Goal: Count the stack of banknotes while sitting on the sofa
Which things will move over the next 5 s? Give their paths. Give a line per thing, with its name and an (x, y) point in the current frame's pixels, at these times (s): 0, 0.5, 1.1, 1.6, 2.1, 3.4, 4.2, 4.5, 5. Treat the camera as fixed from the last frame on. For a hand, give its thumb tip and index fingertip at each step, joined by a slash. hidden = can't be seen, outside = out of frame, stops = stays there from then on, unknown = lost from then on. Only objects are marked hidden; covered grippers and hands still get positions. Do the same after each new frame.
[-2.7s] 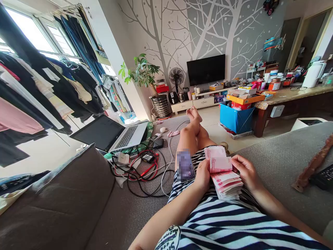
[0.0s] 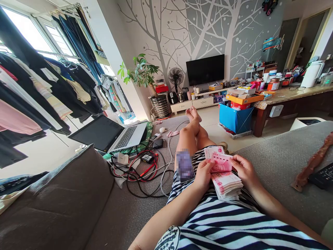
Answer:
left hand: (216, 160)/(216, 163) (209, 157)/(212, 164) (211, 161)/(211, 166) stops
right hand: (228, 159)/(229, 165) (229, 160)/(231, 168) (228, 160)/(229, 168) (230, 159)/(232, 171) (228, 159)/(229, 167) stops

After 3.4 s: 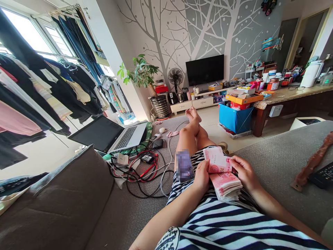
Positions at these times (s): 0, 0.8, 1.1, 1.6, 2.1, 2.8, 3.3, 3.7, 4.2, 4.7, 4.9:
left hand: (210, 159)/(211, 166) (211, 160)/(214, 163) (211, 159)/(214, 164) (212, 159)/(213, 164) (217, 162)/(218, 161) (209, 159)/(211, 164) (209, 158)/(212, 164) (209, 158)/(213, 163) (209, 157)/(213, 162) (212, 158)/(215, 162) (215, 160)/(219, 163)
right hand: (229, 160)/(230, 169) (229, 160)/(231, 170) (229, 160)/(230, 169) (229, 160)/(229, 169) (227, 160)/(229, 166) (228, 160)/(230, 168) (228, 160)/(229, 166) (229, 160)/(230, 166) (229, 160)/(230, 167) (226, 160)/(228, 161) (227, 159)/(225, 162)

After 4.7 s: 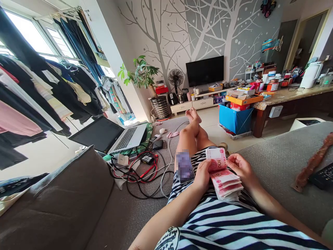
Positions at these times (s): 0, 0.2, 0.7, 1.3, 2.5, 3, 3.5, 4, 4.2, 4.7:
stack of banknotes: (223, 173) (224, 175) (225, 176) (225, 177) (225, 176) (222, 179) (227, 158) (219, 176) (219, 176) (209, 171)
left hand: (213, 159)/(215, 163) (216, 160)/(219, 164) (217, 161)/(220, 165) (217, 162)/(219, 166) (212, 158)/(216, 165) (202, 153)/(212, 159) (225, 166)/(226, 157) (217, 164)/(223, 164) (217, 168)/(221, 168) (205, 164)/(212, 158)
right hand: (226, 160)/(228, 161) (227, 160)/(225, 163) (227, 160)/(228, 165) (227, 160)/(229, 165) (226, 161)/(226, 165) (226, 173)/(218, 167) (232, 156)/(227, 151) (218, 163)/(215, 166) (219, 165)/(220, 162) (219, 187)/(212, 176)

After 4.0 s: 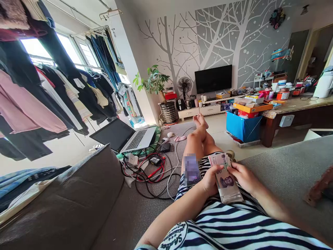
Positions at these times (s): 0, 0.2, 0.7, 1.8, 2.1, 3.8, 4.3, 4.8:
stack of banknotes: (225, 178) (226, 179) (215, 173) (214, 173) (214, 173) (220, 177) (222, 179) (215, 175)
left hand: (223, 167)/(230, 168) (223, 171)/(228, 171) (212, 166)/(219, 161) stops
right hand: (225, 166)/(221, 169) (225, 169)/(226, 167) (225, 189)/(218, 178) (222, 191)/(218, 180) (222, 189)/(218, 180) (220, 163)/(211, 150) (211, 161)/(205, 153) (220, 192)/(216, 181)

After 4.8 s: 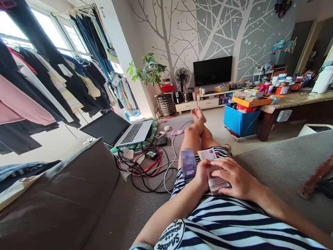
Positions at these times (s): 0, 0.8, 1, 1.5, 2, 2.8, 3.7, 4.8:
stack of banknotes: (213, 171) (212, 170) (212, 170) (213, 170) (213, 170) (221, 170) (227, 152) (222, 158)
left hand: (212, 162)/(218, 158) (211, 160)/(217, 153) (211, 160)/(216, 154) (211, 160)/(216, 153) (212, 161)/(217, 155) (216, 160)/(215, 151) (230, 157)/(231, 155) (223, 156)/(225, 156)
right hand: (217, 188)/(213, 178) (219, 184)/(214, 178) (219, 184)/(213, 178) (220, 184)/(212, 179) (217, 187)/(212, 178) (221, 157)/(217, 153) (226, 154)/(236, 137) (227, 154)/(223, 147)

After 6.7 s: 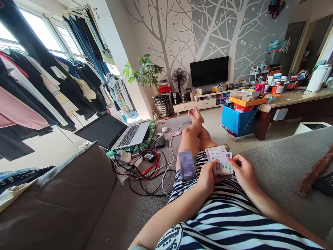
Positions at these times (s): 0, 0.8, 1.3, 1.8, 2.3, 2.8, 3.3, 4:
stack of banknotes: (219, 162) (219, 162) (222, 171) stops
right hand: (227, 158)/(231, 166) (231, 165)/(230, 171) (235, 161)/(235, 172) (227, 159)/(232, 167) (229, 163)/(228, 167) (230, 163)/(228, 169) (234, 162)/(231, 173) (228, 159)/(231, 165)

